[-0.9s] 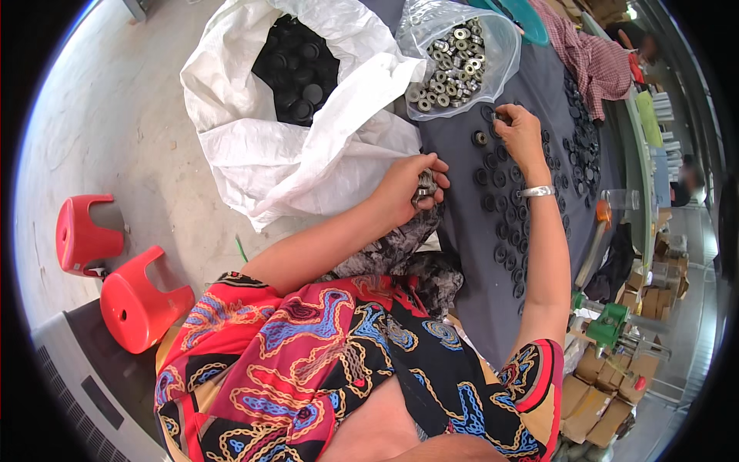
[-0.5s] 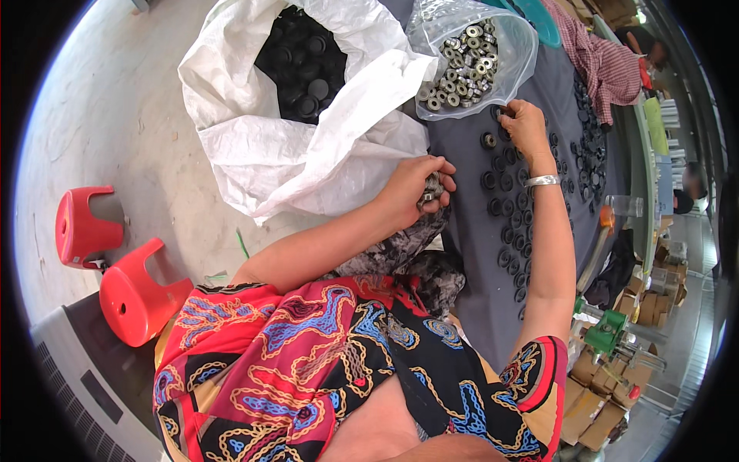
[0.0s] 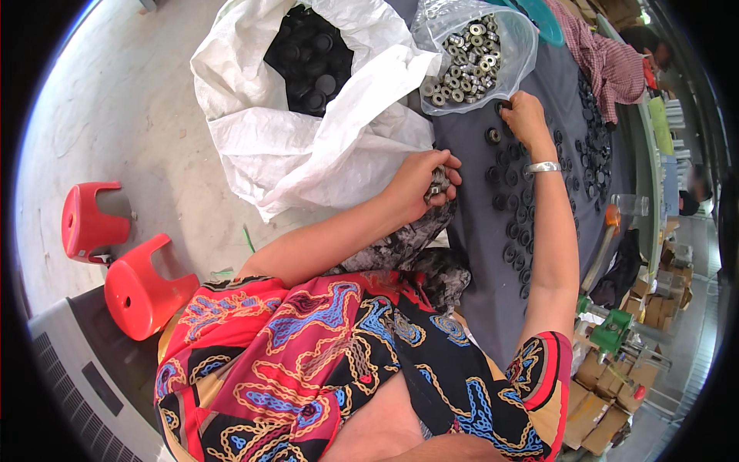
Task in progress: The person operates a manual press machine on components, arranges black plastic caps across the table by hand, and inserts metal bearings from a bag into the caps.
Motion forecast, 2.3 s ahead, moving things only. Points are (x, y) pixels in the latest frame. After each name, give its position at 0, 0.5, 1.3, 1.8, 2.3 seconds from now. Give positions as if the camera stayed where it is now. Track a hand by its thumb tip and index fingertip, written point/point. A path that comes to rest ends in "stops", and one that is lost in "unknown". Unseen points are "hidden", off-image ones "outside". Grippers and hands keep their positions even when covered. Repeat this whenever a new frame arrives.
handful of metal bearings: (438, 184) (442, 184) (464, 194) (456, 188) (457, 189)
metal bearing: hidden hidden (483, 179) (543, 110) (533, 108)
left hand: (443, 148)/(455, 164) (441, 139)/(461, 158) (478, 163)/(475, 177) (470, 158)/(476, 173) (471, 162)/(477, 174)
right hand: (505, 111)/(505, 106) (452, 194)/(455, 179) (481, 184)/(486, 169) (539, 111)/(540, 107) (532, 107)/(533, 104)

